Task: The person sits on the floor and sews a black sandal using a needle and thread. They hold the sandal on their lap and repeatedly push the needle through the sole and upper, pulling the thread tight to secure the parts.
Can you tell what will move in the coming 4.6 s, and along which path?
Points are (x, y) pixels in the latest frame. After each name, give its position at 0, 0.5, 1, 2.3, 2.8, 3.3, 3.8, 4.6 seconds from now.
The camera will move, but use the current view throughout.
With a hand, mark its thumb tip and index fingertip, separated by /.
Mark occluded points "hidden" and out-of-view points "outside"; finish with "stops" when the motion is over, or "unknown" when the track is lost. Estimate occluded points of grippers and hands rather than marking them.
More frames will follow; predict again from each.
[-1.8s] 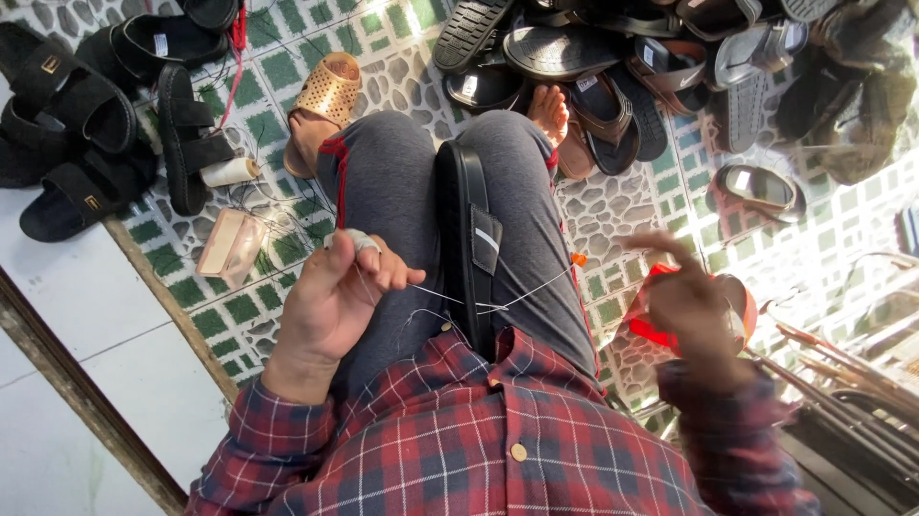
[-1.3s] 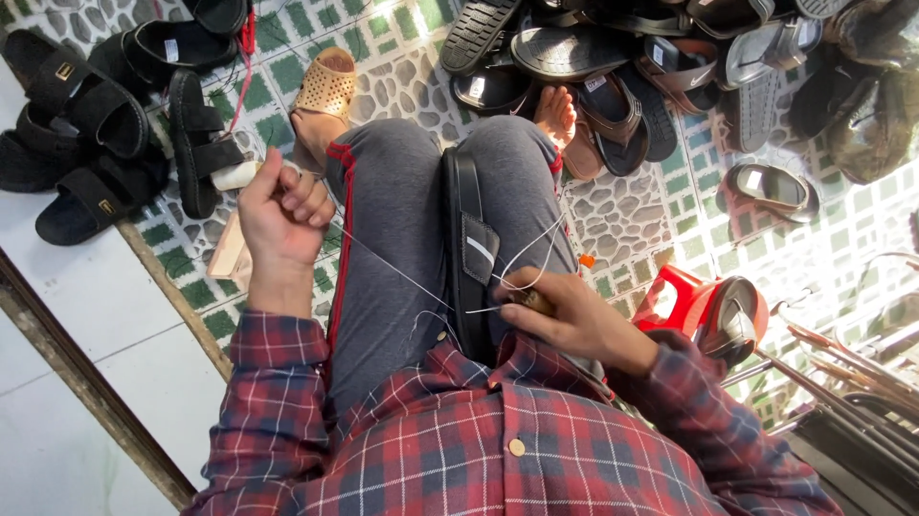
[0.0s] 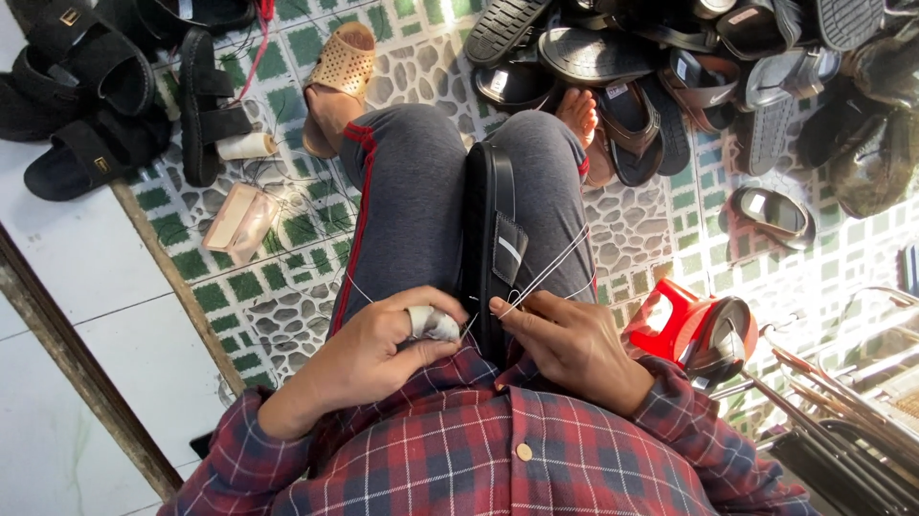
black sandal with white-striped strap: (492, 247) (492, 247) (492, 247) (492, 247) (492, 247) (492, 247) (505, 239) (510, 232)
sewing awl with wooden handle: (511, 310) (509, 306) (626, 311) hidden (555, 289) (530, 291) stops
white sewing thread: (471, 322) (467, 311) (462, 275) (457, 298) (429, 224) (449, 260) (476, 272) (484, 291)
left hand: (452, 345)/(451, 347) (468, 319)/(460, 319) (429, 244)/(404, 267) (418, 326)/(429, 327) (327, 92)/(343, 119) (462, 270)/(441, 175) (504, 318)/(477, 228) (483, 300)/(472, 293)
right hand: (515, 324)/(493, 308) (522, 319)/(491, 299) (613, 309)/(605, 248) (914, 269)/(886, 302) (534, 312)/(531, 306) (540, 302)/(519, 272) (516, 295)/(502, 275) (548, 303)/(514, 282)

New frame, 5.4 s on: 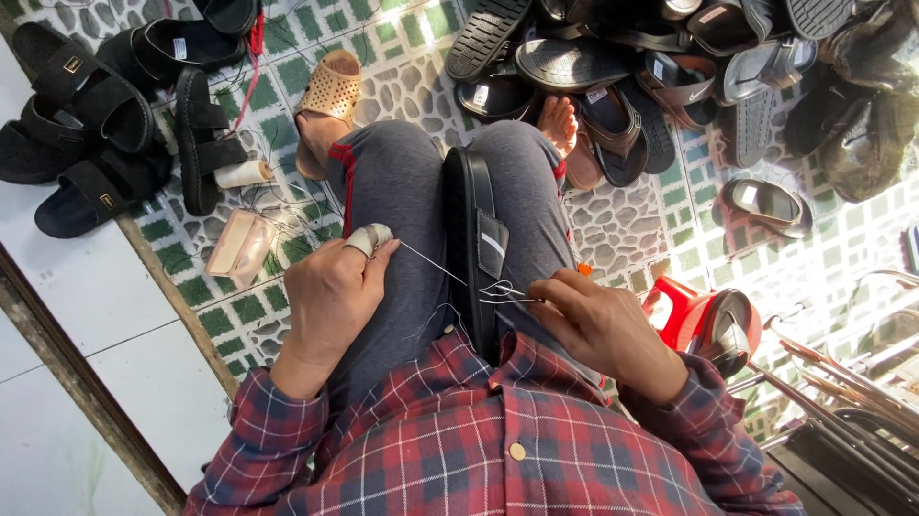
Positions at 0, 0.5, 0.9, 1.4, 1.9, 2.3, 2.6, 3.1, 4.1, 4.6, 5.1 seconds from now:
sewing awl with wooden handle: (534, 301) (534, 305) (568, 307) (750, 281) (524, 291) (506, 294) (506, 294) (498, 291) (482, 289) (484, 295) (603, 301)
white sewing thread: (435, 265) (427, 283) (430, 292) (436, 272) (390, 260) (430, 269) (453, 278) (453, 278) (443, 294) (444, 296) (502, 291)
left hand: (396, 239)/(366, 274) (377, 294)/(357, 293) (377, 318)/(379, 331) (286, 227)/(335, 269) (215, 141)/(246, 176) (437, 287)/(414, 194) (478, 335)/(468, 217) (484, 329)/(458, 240) (448, 302)/(440, 292) (436, 291)/(431, 301) (458, 288)/(454, 259)
right hand: (536, 314)/(527, 299) (533, 319)/(521, 308) (591, 304)/(578, 295) (768, 284)/(765, 263) (514, 308)/(503, 278) (526, 304)/(493, 281) (529, 299)/(493, 283) (506, 301)/(482, 283) (487, 297)/(463, 290) (494, 299)/(469, 290) (596, 316)/(563, 297)

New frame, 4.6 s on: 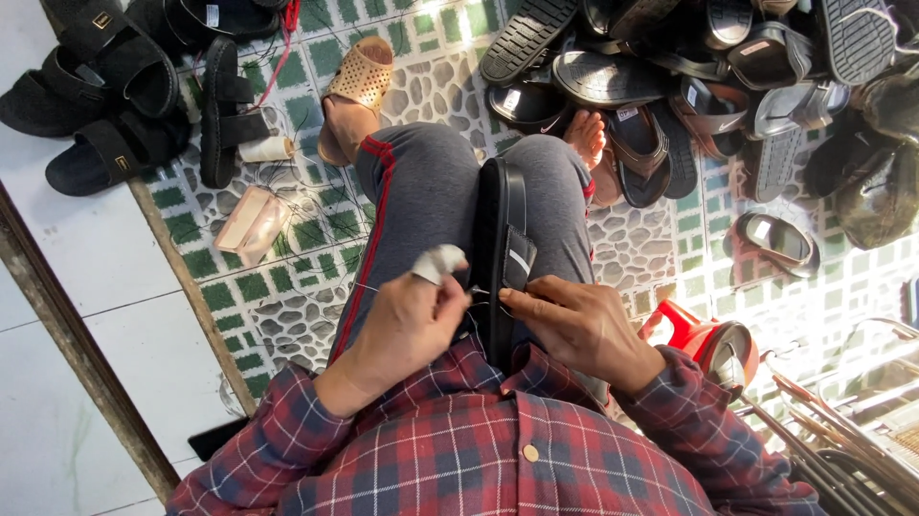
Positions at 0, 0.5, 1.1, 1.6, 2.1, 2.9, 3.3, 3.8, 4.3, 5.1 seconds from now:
sewing awl with wooden handle: (517, 302) (633, 322) (563, 303) (564, 313) outside (587, 310) (563, 292) (530, 298) (524, 300) (531, 297)
white sewing thread: (478, 300) (534, 301) (488, 298) (484, 288) (501, 286) (487, 218) (424, 232) (478, 279) (478, 279) (483, 292)
left hand: (469, 293)/(462, 302) (490, 293)/(488, 263) (459, 314)/(456, 271) (464, 306)/(422, 323) (424, 320)/(447, 301) (463, 20)/(463, 44) (367, 123)/(352, 107) (495, 336)/(498, 215) (506, 339)/(500, 216) (478, 305)/(468, 305)
right hand: (526, 308)/(503, 296) (624, 336)/(593, 313) (569, 319)/(553, 301) (558, 322)/(543, 307) outside (553, 317)/(551, 309) (572, 314)/(557, 280) (544, 315)/(520, 289) (524, 307)/(507, 291) (535, 308)/(509, 291)

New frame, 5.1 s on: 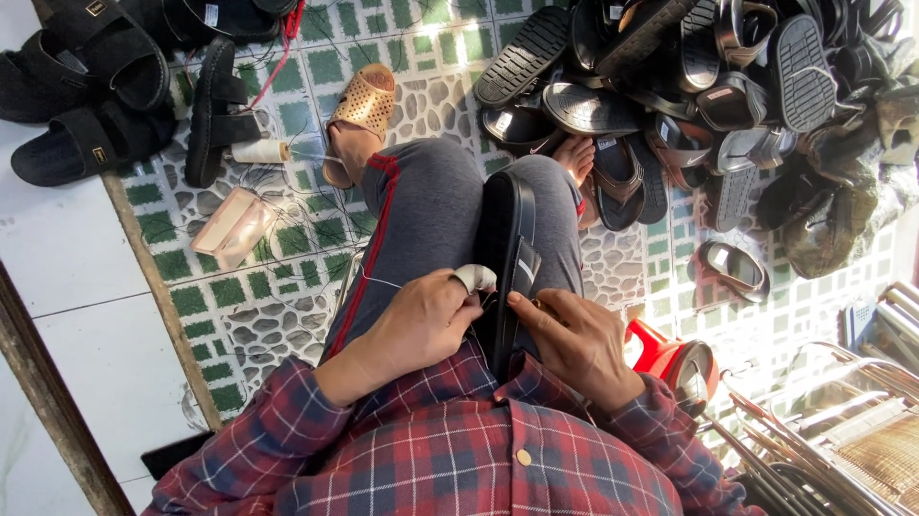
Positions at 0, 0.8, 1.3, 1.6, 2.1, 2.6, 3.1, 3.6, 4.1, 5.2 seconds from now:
sewing awl with wooden handle: (531, 304) (556, 325) (539, 313) (533, 312) (531, 312) (534, 305) (534, 306) (556, 351) (561, 309) (554, 315)
white sewing thread: (485, 298) (472, 262) (428, 258) (475, 285) (482, 300) (490, 315) (495, 302) (494, 270) (482, 258) (513, 289)
left hand: (480, 310)/(470, 311) (416, 233)/(406, 264) (331, 205)/(316, 215) (482, 313)/(482, 222) (504, 345)/(506, 238) (480, 334)/(460, 329) (497, 316)/(485, 313) (458, 241)/(474, 232) (445, 220)/(432, 232) (538, 337)/(502, 329)
right hand: (534, 315)/(511, 298) (558, 340)/(546, 320) (551, 331)/(531, 302) (549, 329)/(524, 300) (548, 320)/(519, 304) (531, 315)/(516, 299) (536, 315)/(520, 299) (569, 363)/(551, 343) (559, 323)/(547, 307) (547, 324)/(540, 307)

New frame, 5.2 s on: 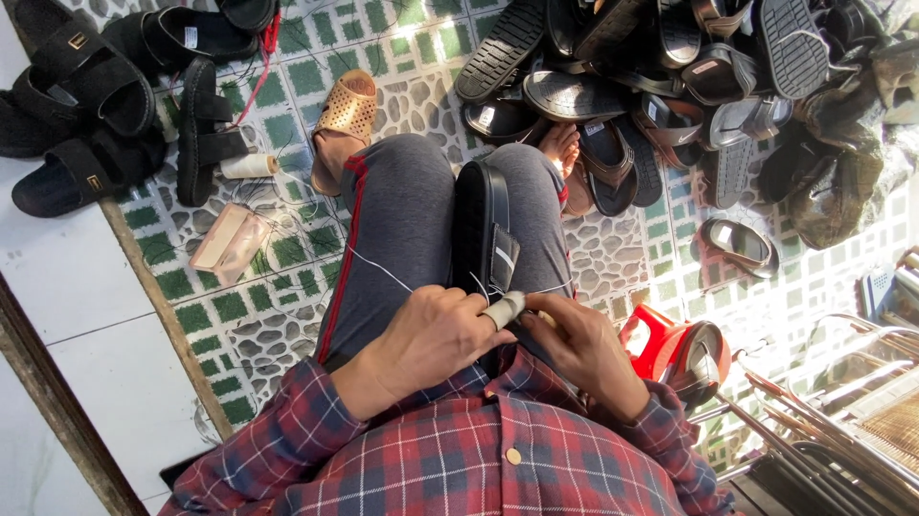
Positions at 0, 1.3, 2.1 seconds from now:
sewing awl with wooden handle: (530, 311) (785, 284) (622, 323)
white sewing thread: (485, 288) (465, 280) (450, 231)
left hand: (511, 334)/(477, 329) (406, 302)/(431, 296) (427, 35)/(438, 87)
right hand: (523, 321)/(516, 304) (824, 256)/(823, 241) (588, 338)/(582, 334)

